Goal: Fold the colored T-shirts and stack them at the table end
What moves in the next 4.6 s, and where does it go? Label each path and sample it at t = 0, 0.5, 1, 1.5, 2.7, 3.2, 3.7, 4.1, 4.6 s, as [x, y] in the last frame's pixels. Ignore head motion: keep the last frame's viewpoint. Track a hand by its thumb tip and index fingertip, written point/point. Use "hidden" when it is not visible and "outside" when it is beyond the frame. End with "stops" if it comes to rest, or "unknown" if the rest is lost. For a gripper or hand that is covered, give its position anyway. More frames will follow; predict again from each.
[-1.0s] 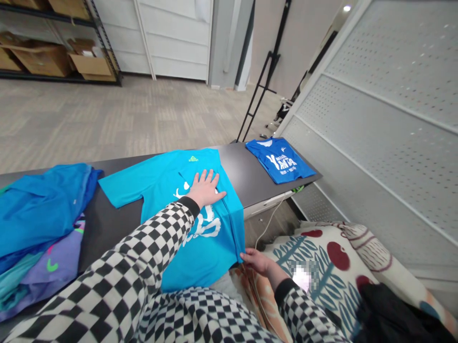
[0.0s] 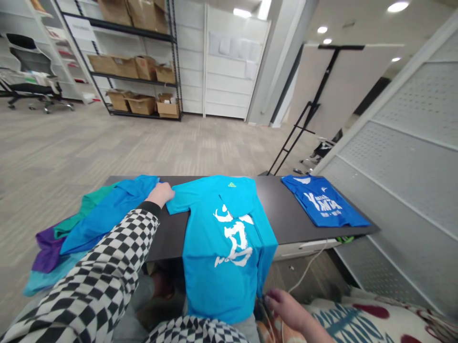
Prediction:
right hand: [263, 298]/[267, 303] [262, 292]/[263, 298] [267, 282]/[267, 290] [245, 190]/[244, 189] [246, 194]/[247, 197] [245, 193]/[245, 191] [198, 239]/[207, 252] [206, 244]/[213, 249] [202, 282]/[206, 278]

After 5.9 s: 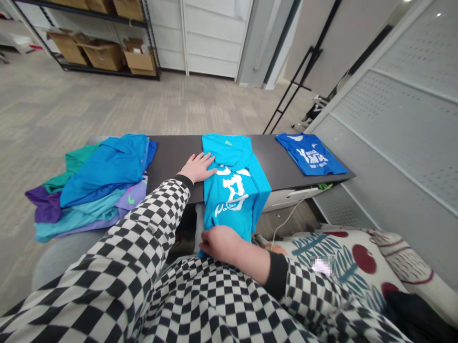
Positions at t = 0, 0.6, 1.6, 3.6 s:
left hand: [217, 169]/[214, 157] [217, 170]/[214, 157] [214, 207]/[214, 208] [220, 250]/[217, 251]
right hand: [200, 246]/[206, 248] [231, 261]/[225, 246] [233, 245]/[231, 236] [270, 231]/[267, 227]

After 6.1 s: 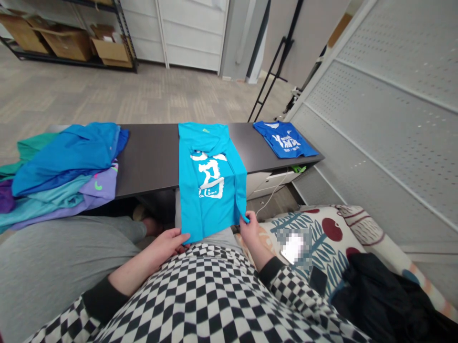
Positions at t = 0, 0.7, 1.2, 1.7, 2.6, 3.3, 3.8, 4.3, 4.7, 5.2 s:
turquoise T-shirt with white print: [211, 177] [211, 177] [212, 179] [209, 158] [208, 149] [209, 150] [209, 148] [209, 147] [207, 139] [206, 157]
left hand: [194, 234]/[192, 237] [192, 235]/[187, 221] [179, 238]/[195, 233] [176, 175]/[183, 177] [180, 126]/[177, 128] [183, 125]/[178, 123] [185, 123]/[181, 119] [186, 119]/[182, 117] [187, 154]/[190, 146] [183, 185]/[186, 180]
right hand: [242, 219]/[242, 216] [247, 227]/[242, 223] [250, 226]/[241, 223] [261, 166]/[254, 166] [228, 129]/[231, 130] [226, 128]/[229, 129] [226, 121]/[229, 124] [225, 125]/[228, 126] [229, 144]/[226, 139] [239, 177]/[231, 169]

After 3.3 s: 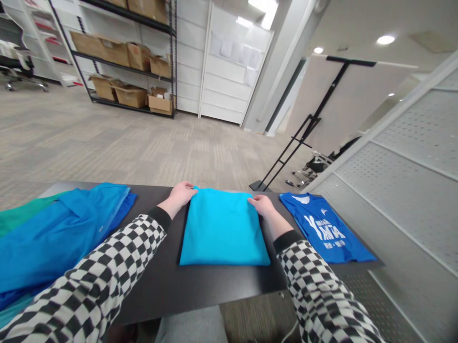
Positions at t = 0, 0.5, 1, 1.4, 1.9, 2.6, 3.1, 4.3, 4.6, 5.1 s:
turquoise T-shirt with white print: [223, 227] [223, 226] [224, 225] [224, 227] [219, 255] [207, 260] [202, 230] [203, 240] stops
left hand: [198, 192]/[194, 188] [201, 191]/[198, 185] [204, 189]/[199, 185] [193, 251]/[200, 236] [174, 315]/[182, 303] [166, 204]/[166, 205] [176, 191]/[172, 194] [189, 256]/[194, 237] stops
right hand: [248, 200]/[251, 203] [249, 195]/[253, 198] [247, 198]/[251, 199] [252, 238]/[248, 228] [263, 300]/[252, 281] [264, 209]/[262, 213] [234, 195]/[235, 197] [247, 232]/[253, 238] [241, 221]/[244, 224] [240, 218]/[237, 221]

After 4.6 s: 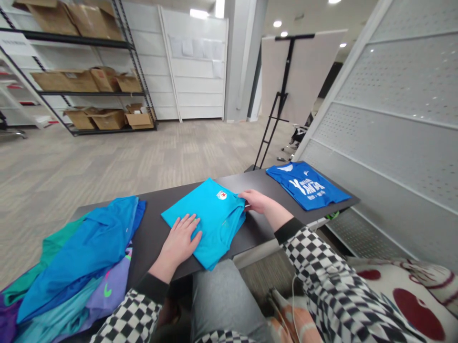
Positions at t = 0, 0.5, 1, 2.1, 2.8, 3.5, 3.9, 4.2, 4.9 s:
right hand: [235, 196]/[238, 198] [234, 195]/[232, 198] [238, 206]/[235, 203] [242, 208]/[244, 211] [234, 199]/[235, 201] [243, 205]/[242, 204] [241, 207]/[239, 210] [236, 194]/[241, 202] [231, 198]/[238, 199]

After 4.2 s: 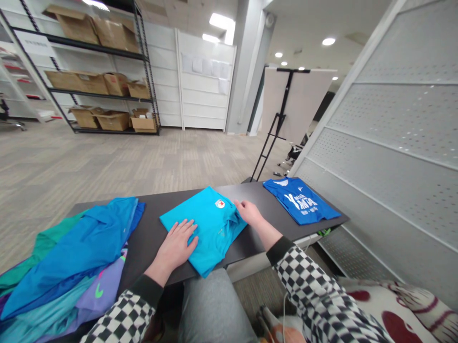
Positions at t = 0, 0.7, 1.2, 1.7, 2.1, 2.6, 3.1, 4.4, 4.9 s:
turquoise T-shirt with white print: [205, 227] [206, 227] [207, 227] [207, 227] [206, 227] [214, 227] [239, 222] [240, 227] [265, 246]
left hand: [196, 237]/[199, 226] [196, 238]/[199, 227] [196, 238]/[198, 226] [193, 236]/[197, 227] [192, 234]/[195, 229] [181, 231]/[185, 222] [177, 230]/[181, 223] [219, 265]/[224, 245] [239, 270]/[244, 266]
right hand: [234, 203]/[238, 212] [229, 207]/[236, 208] [237, 209]/[242, 209] [242, 207]/[244, 214] [242, 208]/[242, 207] [221, 235]/[220, 218] [245, 216]/[250, 213] [268, 259]/[258, 248] [315, 259]/[306, 257]

